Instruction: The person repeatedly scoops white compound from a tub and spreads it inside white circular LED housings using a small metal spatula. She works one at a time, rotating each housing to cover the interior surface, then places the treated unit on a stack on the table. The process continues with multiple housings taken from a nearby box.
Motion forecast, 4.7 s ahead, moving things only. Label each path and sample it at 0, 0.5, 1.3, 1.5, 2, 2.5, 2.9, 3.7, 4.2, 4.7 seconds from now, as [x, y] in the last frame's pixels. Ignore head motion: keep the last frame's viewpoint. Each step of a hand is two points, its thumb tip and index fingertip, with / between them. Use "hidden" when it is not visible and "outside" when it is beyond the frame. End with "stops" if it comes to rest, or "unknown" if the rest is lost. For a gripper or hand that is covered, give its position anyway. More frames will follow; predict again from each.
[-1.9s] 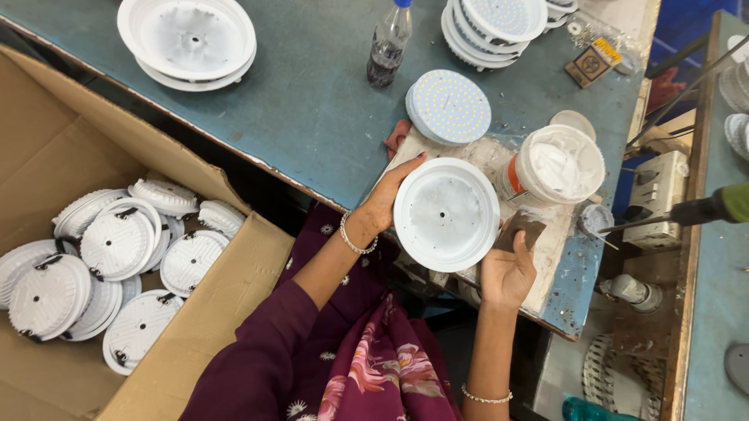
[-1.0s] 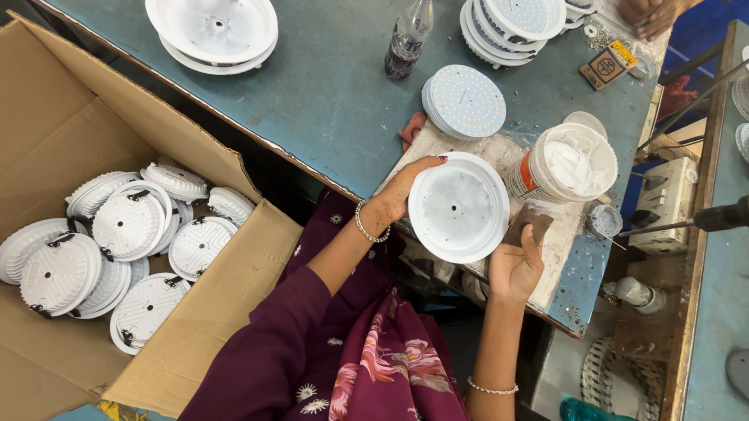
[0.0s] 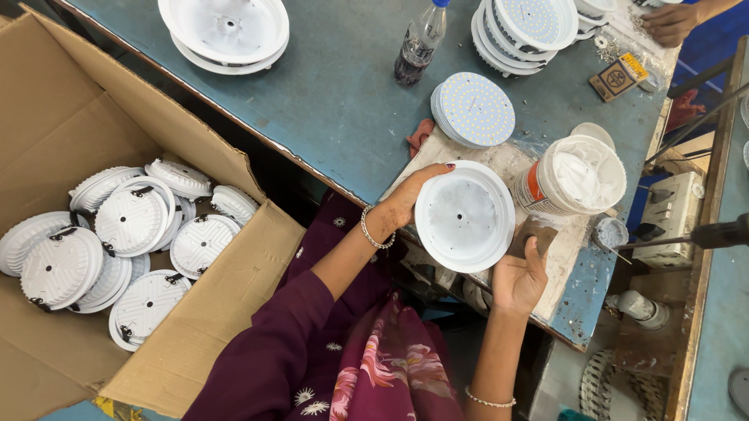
left hand: [447, 166]/[461, 177] [447, 165]/[461, 178] [447, 165]/[463, 179] [448, 165]/[463, 179] [448, 173]/[462, 180] [445, 180]/[460, 180] [448, 168]/[463, 176] [429, 153]/[456, 172] [434, 178]/[457, 173] [423, 164]/[446, 168]

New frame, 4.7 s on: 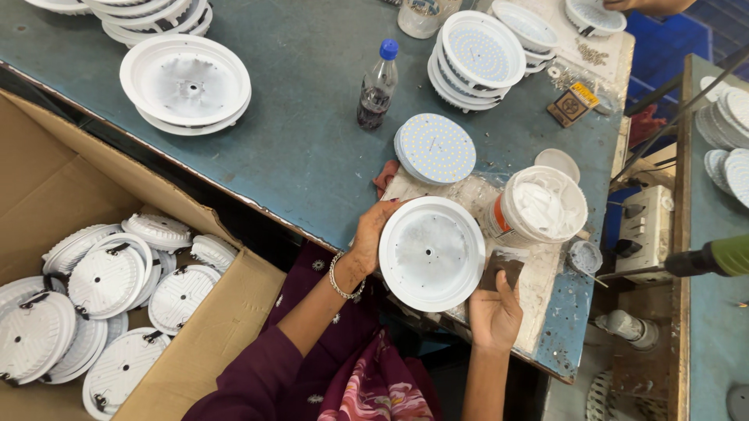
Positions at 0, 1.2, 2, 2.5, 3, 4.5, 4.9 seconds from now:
small metal spatula: [502, 271] [502, 268] [498, 268] [548, 261] [591, 197] [544, 199] [556, 191]
right hand: [503, 274]/[515, 254] [501, 273]/[515, 253] [494, 272]/[505, 252] [547, 268]/[554, 262] [598, 202]/[595, 186] [553, 204]/[545, 192] [561, 198]/[564, 169]

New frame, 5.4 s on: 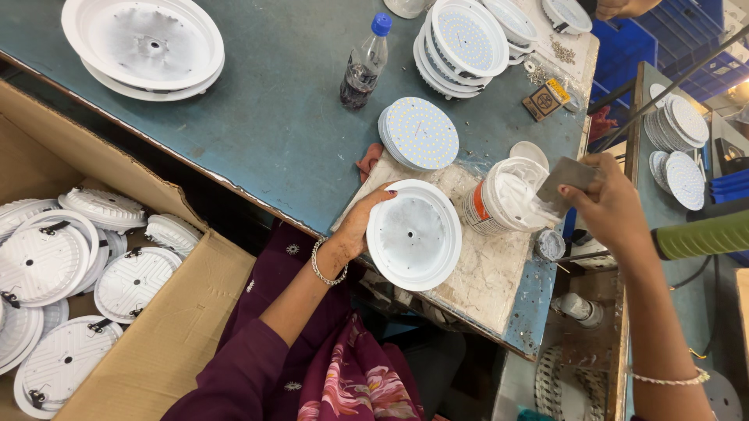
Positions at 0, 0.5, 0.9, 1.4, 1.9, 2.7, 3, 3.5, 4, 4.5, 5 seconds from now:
white round LED housing: [413, 234] [414, 235] [413, 237] [417, 236] [415, 237] [415, 234] [415, 234] [416, 240] [430, 258] [428, 259] [434, 245]
small metal spatula: [563, 187] [539, 190] [549, 196] [546, 211] [453, 243] [427, 237] [425, 257] [459, 246] [462, 232] [454, 236] [428, 286]
left hand: [392, 192]/[408, 184] [392, 192]/[409, 182] [393, 193]/[411, 186] [393, 195]/[412, 186] [393, 196]/[411, 188] [393, 195]/[410, 187] [393, 195]/[411, 189] [397, 202]/[410, 189] [431, 227]/[438, 208] [436, 219]/[445, 205] [435, 202]/[448, 196]
right hand: [564, 191]/[583, 165] [538, 191]/[548, 165] [549, 195]/[575, 183] [549, 216]/[547, 200] [463, 259]/[461, 239] [426, 267]/[428, 245] [422, 274]/[422, 258] [465, 246]/[464, 241] [463, 227]/[459, 227] [444, 241]/[449, 221] [431, 290]/[411, 268]

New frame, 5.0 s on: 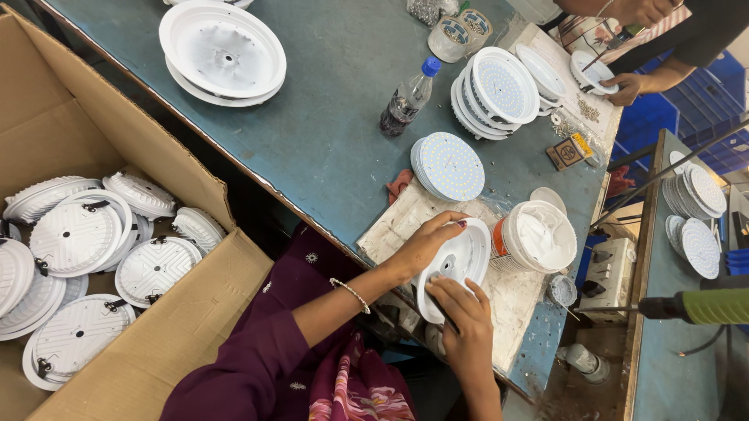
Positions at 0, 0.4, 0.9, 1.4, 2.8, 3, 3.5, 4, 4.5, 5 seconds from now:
small metal spatula: [444, 304] [483, 311] [460, 312] [474, 282] [477, 281] [457, 306] [472, 279] [485, 266] [480, 280] [450, 281]
left hand: [458, 226]/[470, 222] [458, 225]/[469, 225] [462, 242]/[471, 233] [455, 229]/[465, 224] [452, 229]/[459, 223] [447, 231]/[457, 224] [455, 242]/[465, 232] [455, 241]/[462, 235] [446, 237]/[458, 229] [455, 227]/[464, 229]
right hand: [446, 308]/[430, 285] [476, 309]/[468, 289] [452, 311]/[457, 305] [475, 284]/[473, 269] [473, 283]/[469, 266] [458, 311]/[454, 293] [470, 280]/[472, 265] [480, 266]/[479, 267] [473, 280]/[476, 267] [451, 286]/[444, 261]

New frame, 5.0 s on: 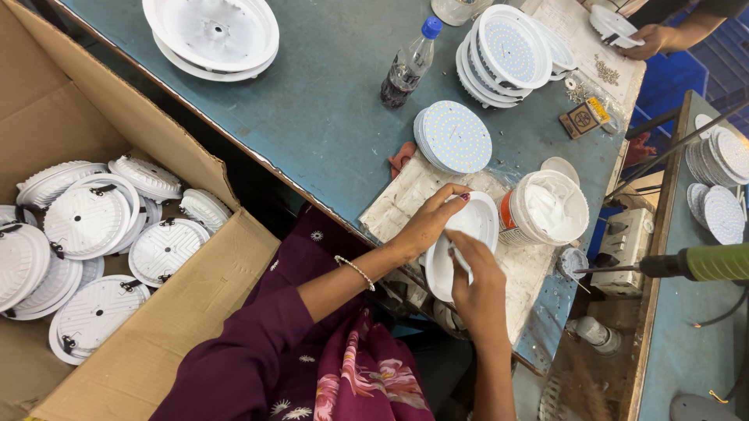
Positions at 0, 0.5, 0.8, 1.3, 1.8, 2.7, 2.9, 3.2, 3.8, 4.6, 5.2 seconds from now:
white round LED housing: [462, 242] [461, 245] [459, 248] [460, 250] [459, 250] [457, 251] stops
small metal spatula: [458, 254] [492, 262] [465, 261] [490, 251] [483, 281] [448, 284] [469, 311] [501, 257] [495, 248] [467, 281] [477, 258]
left hand: [463, 198]/[472, 200] [461, 199]/[473, 198] [464, 202]/[474, 198] [461, 204]/[471, 202] [458, 206]/[469, 202] [444, 210]/[454, 203] [441, 209]/[452, 202] [444, 213]/[454, 207] stops
right hand: [459, 260]/[451, 234] [485, 257]/[480, 237] [465, 263]/[460, 244] [484, 248]/[482, 233] [475, 281]/[479, 264] [453, 295]/[436, 261] [468, 312]/[448, 289] [493, 259]/[494, 242] [487, 248]/[488, 253] [464, 285]/[469, 269] [476, 262]/[481, 241]

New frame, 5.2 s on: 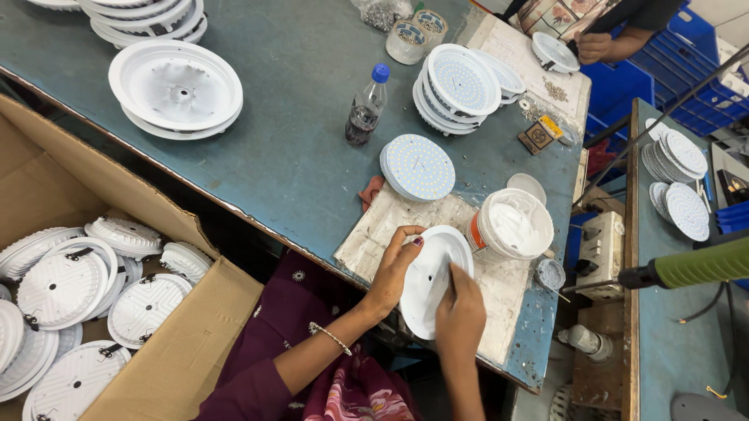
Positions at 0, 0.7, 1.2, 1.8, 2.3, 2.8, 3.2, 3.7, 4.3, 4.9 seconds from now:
small metal spatula: [452, 281] [416, 282] [464, 283] [455, 323] [439, 311] [412, 281] [462, 300] [467, 300] [521, 257] [531, 224]
round LED circuit board: [420, 166] [420, 166] [420, 166] [420, 166] [420, 166] [420, 166] [420, 166] [420, 165] [420, 223] [439, 257]
left hand: [418, 244]/[426, 238] [415, 239]/[425, 234] [405, 230]/[415, 229] [406, 232]/[416, 227] [405, 231]/[415, 230] [405, 232]/[416, 229] [407, 212]/[391, 175] [440, 202]/[427, 132] [393, 213]/[437, 199] [396, 226]/[459, 234]
right hand: [451, 284]/[453, 264] [426, 303]/[419, 269] [461, 281]/[456, 263] [463, 326]/[436, 307] [435, 317]/[433, 293] [424, 290]/[408, 266] [455, 301]/[456, 289] [461, 303]/[464, 290] [520, 264]/[518, 252] [554, 225]/[527, 222]

